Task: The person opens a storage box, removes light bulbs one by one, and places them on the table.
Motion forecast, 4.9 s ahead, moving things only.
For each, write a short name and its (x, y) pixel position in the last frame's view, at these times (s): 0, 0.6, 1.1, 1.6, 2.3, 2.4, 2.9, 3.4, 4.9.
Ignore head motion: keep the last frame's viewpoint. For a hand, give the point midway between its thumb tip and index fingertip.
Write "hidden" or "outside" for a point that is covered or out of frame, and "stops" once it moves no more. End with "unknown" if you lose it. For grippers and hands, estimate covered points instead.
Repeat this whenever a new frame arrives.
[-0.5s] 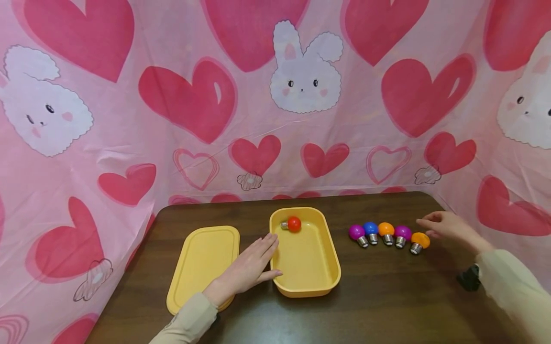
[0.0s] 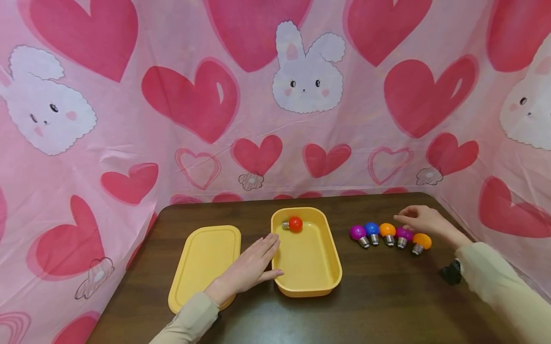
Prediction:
right hand: (402, 220) (365, 216) (339, 215) (315, 217) (300, 222) (299, 223) (295, 226) (289, 229) (307, 223)

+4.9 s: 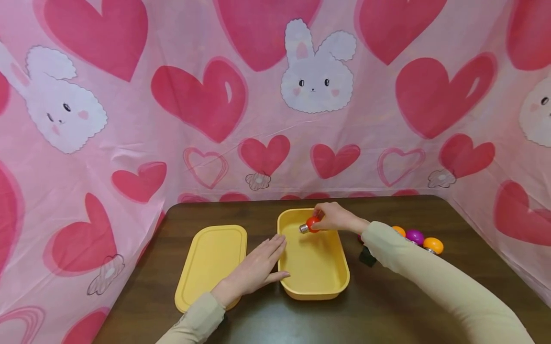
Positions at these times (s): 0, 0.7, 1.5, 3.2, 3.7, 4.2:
red light bulb: (312, 226) (344, 226) (407, 244) (451, 261) stops
right hand: (314, 225) (348, 227) (412, 244) (457, 261) (457, 261) unknown

